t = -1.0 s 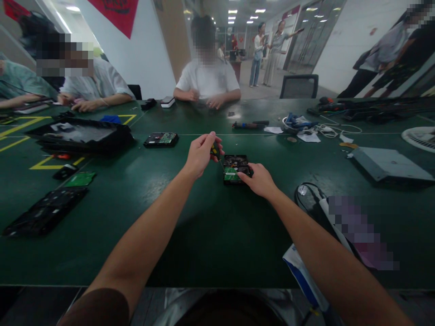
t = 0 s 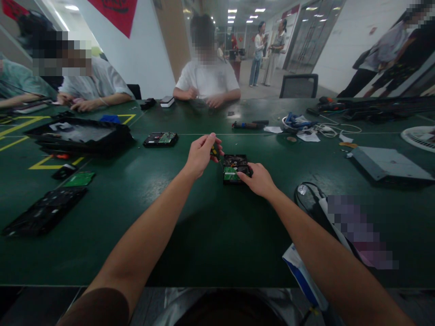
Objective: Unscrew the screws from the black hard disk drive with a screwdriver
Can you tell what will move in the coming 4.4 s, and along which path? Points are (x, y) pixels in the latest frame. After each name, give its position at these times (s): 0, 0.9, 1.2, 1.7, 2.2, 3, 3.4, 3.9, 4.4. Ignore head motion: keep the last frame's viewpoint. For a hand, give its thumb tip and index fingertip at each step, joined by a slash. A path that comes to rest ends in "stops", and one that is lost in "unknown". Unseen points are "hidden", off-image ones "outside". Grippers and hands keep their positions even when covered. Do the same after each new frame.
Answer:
black and yellow screwdriver: (217, 156) (216, 155) (217, 155) (218, 155) (220, 156) (223, 158) (223, 157) (221, 155) (216, 146)
left hand: (216, 133)/(220, 142) (214, 131)/(219, 141) (216, 133)/(220, 142) (218, 133)/(222, 143) (223, 135)/(226, 144) (229, 139)/(233, 145) (228, 139)/(232, 144) (224, 139)/(221, 142) (221, 139)/(220, 133)

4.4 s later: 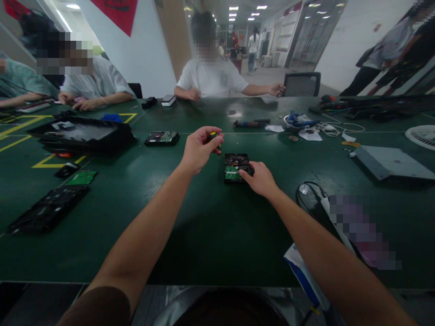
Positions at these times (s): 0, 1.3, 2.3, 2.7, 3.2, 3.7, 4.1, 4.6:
left hand: (223, 137)/(221, 131) (228, 142)/(227, 135) (228, 141)/(227, 136) (227, 139)/(226, 139) (227, 140)/(226, 139) (229, 140)/(227, 140) (232, 146)/(229, 142) (230, 143)/(231, 140)
right hand: (242, 169)/(246, 164) (232, 164)/(231, 166) (238, 170)/(245, 165) stops

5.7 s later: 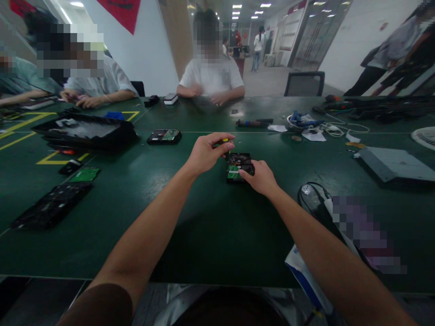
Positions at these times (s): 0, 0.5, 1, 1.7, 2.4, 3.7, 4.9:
left hand: (234, 145)/(236, 139) (233, 142)/(237, 138) (232, 139)/(235, 137) (237, 138)/(242, 140) (229, 134)/(233, 141) (232, 139)/(239, 141) (233, 140)/(233, 142)

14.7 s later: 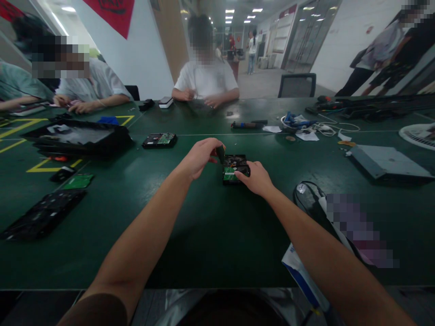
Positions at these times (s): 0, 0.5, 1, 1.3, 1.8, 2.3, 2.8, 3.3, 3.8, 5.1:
left hand: (221, 143)/(224, 147) (221, 142)/(227, 150) (221, 145)/(225, 152) (220, 144)/(226, 152) (222, 145)/(227, 153) (224, 146)/(228, 153) (226, 145)/(230, 152) (221, 145)/(229, 153) (221, 143)/(227, 154) (225, 144)/(230, 155)

